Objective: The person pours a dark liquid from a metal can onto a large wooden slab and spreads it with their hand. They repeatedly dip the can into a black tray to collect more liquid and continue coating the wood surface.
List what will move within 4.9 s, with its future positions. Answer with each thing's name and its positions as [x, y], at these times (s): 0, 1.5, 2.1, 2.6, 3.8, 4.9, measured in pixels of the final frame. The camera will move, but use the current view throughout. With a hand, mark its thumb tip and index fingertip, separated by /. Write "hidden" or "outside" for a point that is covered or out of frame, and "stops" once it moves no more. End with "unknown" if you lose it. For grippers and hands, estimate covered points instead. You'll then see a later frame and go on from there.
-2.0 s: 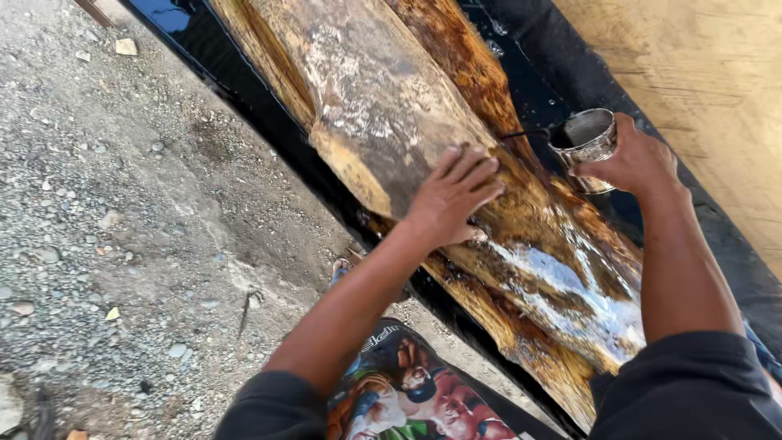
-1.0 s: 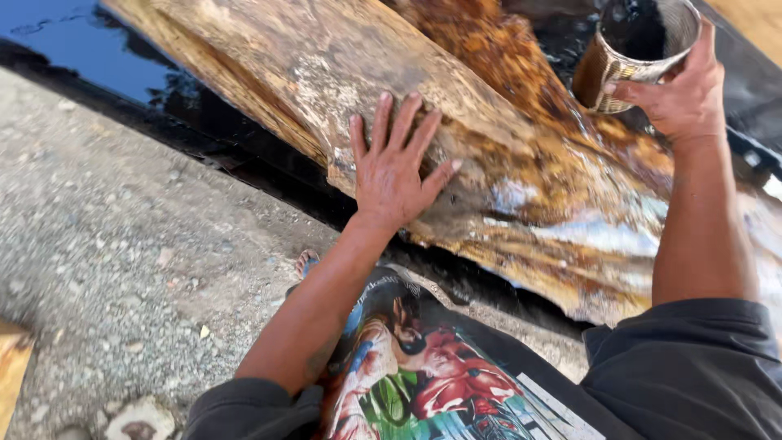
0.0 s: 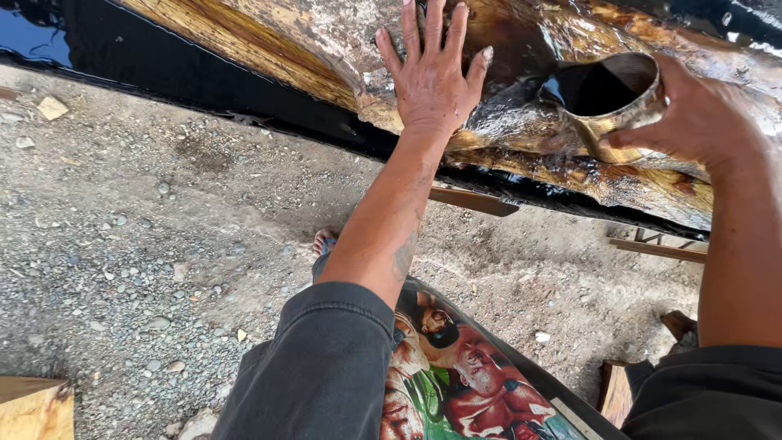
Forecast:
ribbed metal can: [611, 105] [560, 135] [361, 10] outside [177, 15] [355, 46]
left hand: [483, 54]/[463, 7] [428, 122]/[435, 56] [332, 73]/outside outside [125, 19]/[131, 4] [303, 50]/[315, 47]
right hand: [610, 148]/[647, 60] [535, 156]/[605, 114] [348, 88]/outside [229, 121]/[254, 99] [410, 88]/[429, 132] [488, 124]/[482, 141]

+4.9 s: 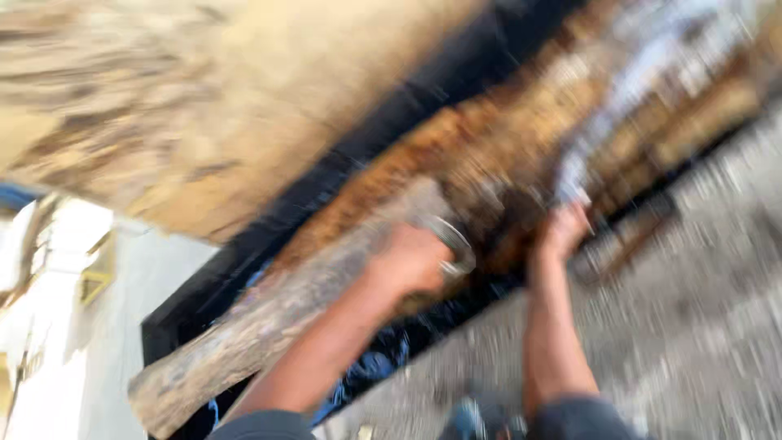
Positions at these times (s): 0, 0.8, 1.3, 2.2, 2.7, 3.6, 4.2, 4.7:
ribbed metal can: [445, 251] [499, 249] [476, 236] [529, 198] [465, 244] [309, 401] [292, 421] [333, 377]
left hand: [426, 279]/[431, 271] [485, 269]/[489, 265] [476, 242]/[478, 234] [551, 195]/[550, 176] [475, 250]/[470, 233] [302, 406]/[299, 393] [297, 421]/[300, 409] [330, 399]/[332, 391]
right hand: [565, 188]/[582, 196] [576, 199]/[569, 201] [546, 203]/[576, 209] [591, 138]/[627, 133] [585, 137]/[637, 136] [496, 229]/[552, 237] [477, 270]/[536, 247] [482, 280]/[505, 259]

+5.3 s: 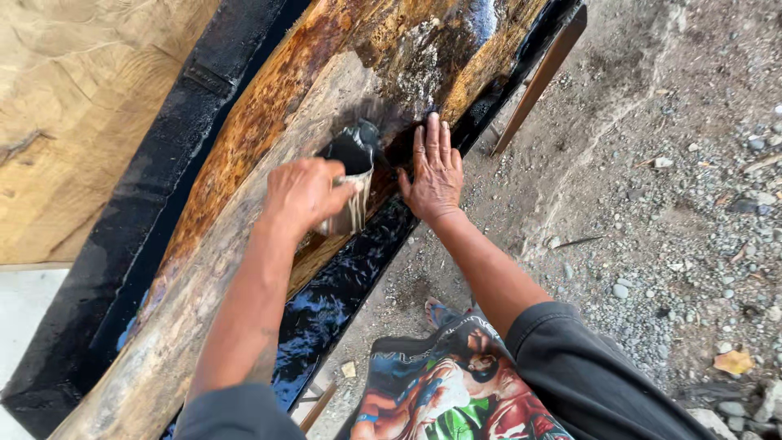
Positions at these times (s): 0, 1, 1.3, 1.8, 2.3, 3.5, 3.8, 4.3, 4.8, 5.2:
ribbed metal can: [343, 193] [314, 154] [283, 169] [282, 284] [283, 352] [285, 352] [280, 334] [262, 299] [282, 255] [280, 342]
left hand: [353, 191]/[338, 186] [331, 130]/[309, 119] [287, 137]/[274, 140] [287, 283]/[276, 285] [298, 351]/[289, 355] [311, 324]/[308, 321] [289, 341]/[280, 343] [265, 273]/[253, 270] [287, 226]/[272, 228] [299, 346]/[291, 346]
right hand: [400, 172]/[423, 124] [401, 179]/[420, 130] [405, 174]/[425, 125] [382, 129]/[390, 89] [335, 80]/[337, 62] [436, 134]/[476, 82] [439, 135]/[476, 81] [436, 140]/[470, 91] [428, 147]/[463, 101] [424, 154]/[462, 106]

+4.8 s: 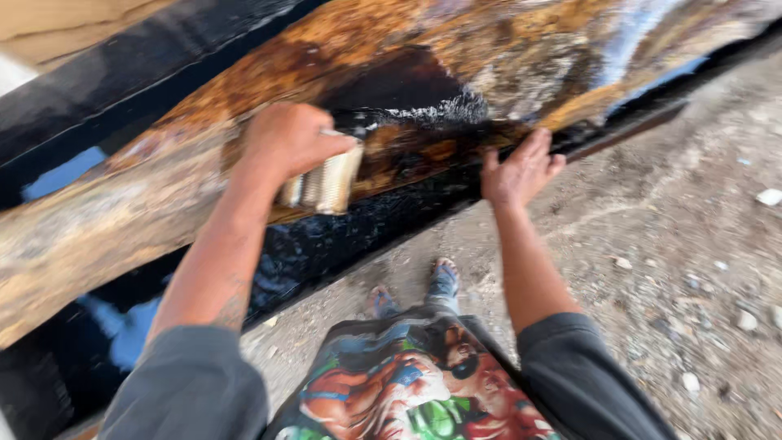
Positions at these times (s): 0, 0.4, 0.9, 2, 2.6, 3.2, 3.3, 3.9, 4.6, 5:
ribbed metal can: [324, 172] [254, 257] [274, 260] [362, 169] [221, 275] [214, 264] [222, 267] [214, 232] [215, 285] [222, 276]
left hand: [347, 147]/[325, 142] [273, 270]/[261, 266] [279, 262]/[275, 255] [381, 160]/[360, 153] [239, 285]/[227, 283] [232, 275]/[217, 276] [231, 264]/[216, 264] [204, 205]/[194, 214] [225, 279]/[212, 277] [231, 274]/[225, 255]
right hand: [492, 148]/[548, 124] [488, 152]/[547, 128] [493, 147]/[553, 121] [488, 153]/[543, 130] [502, 148]/[558, 120] [502, 143]/[560, 117] [500, 145]/[558, 120] [499, 147]/[556, 121] [381, 95]/[415, 57] [193, 152]/[205, 149]

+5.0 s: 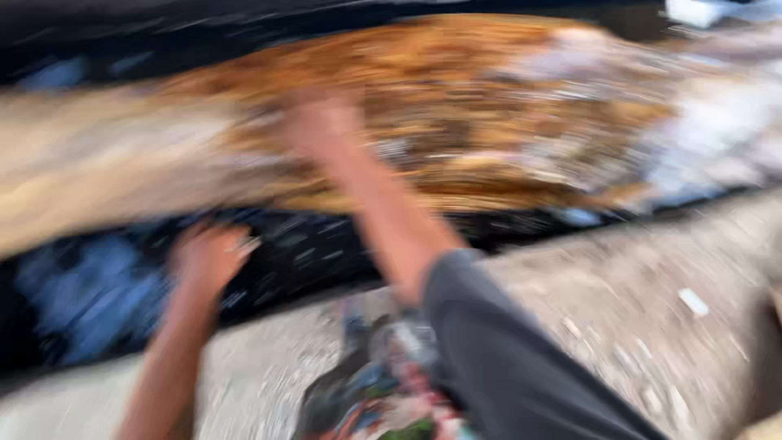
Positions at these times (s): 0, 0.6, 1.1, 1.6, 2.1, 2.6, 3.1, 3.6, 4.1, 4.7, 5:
ribbed metal can: [238, 248] [236, 259] [296, 191] [214, 251] [190, 243] [175, 263] [182, 249] [370, 181] [340, 160] [362, 206] [300, 244]
left hand: [249, 249]/[247, 227] [250, 244]/[232, 236] [332, 166]/[299, 157] [234, 255]/[214, 250] [208, 240]/[191, 237] [185, 261]/[168, 263] [196, 216]/[173, 212] [305, 191]/[268, 150] [130, 148]/[91, 116] [146, 99]/[146, 113] [230, 99]/[204, 90]
right hand: [275, 115]/[282, 115] [474, 134]/[512, 104] [358, 160]/[393, 120] [354, 157]/[391, 115] [358, 158]/[387, 113] [347, 160]/[371, 112] [235, 225]/[208, 170] [380, 197]/[389, 178] [315, 160]/[330, 124] [354, 226]/[362, 204] [309, 269]/[314, 254]

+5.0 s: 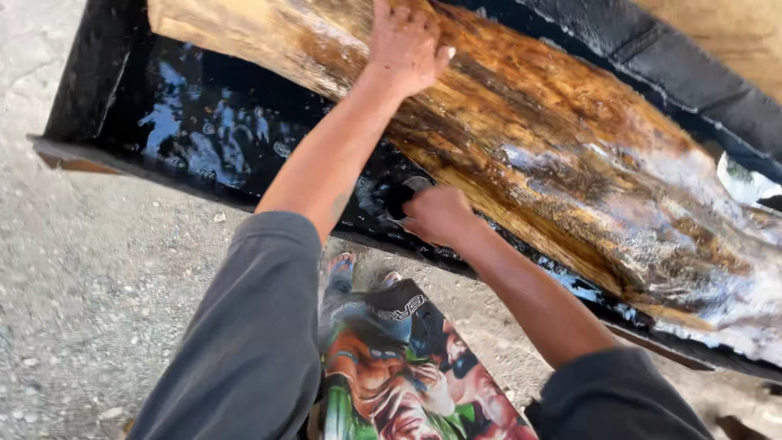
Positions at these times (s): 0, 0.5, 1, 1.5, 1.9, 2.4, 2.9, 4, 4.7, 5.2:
ribbed metal can: [412, 203] [392, 196] [551, 232] [541, 182] [451, 106] [427, 92] [437, 152] [319, 163] [287, 26] outside
left hand: [452, 48]/[430, 25] [448, 51]/[434, 27] [553, 157]/[564, 118] [496, 82]/[477, 51] [392, 30]/[377, 30] [378, 63]/[370, 16] [309, 170]/[319, 144] [220, 100]/[208, 70] outside outside
right hand: [408, 229]/[417, 218] [386, 213]/[389, 205] [545, 246]/[559, 244] [540, 181]/[559, 180] [443, 95]/[468, 95] [412, 92]/[436, 79] [406, 134]/[440, 119] [315, 167]/[328, 162] [287, 34]/[320, 33] outside

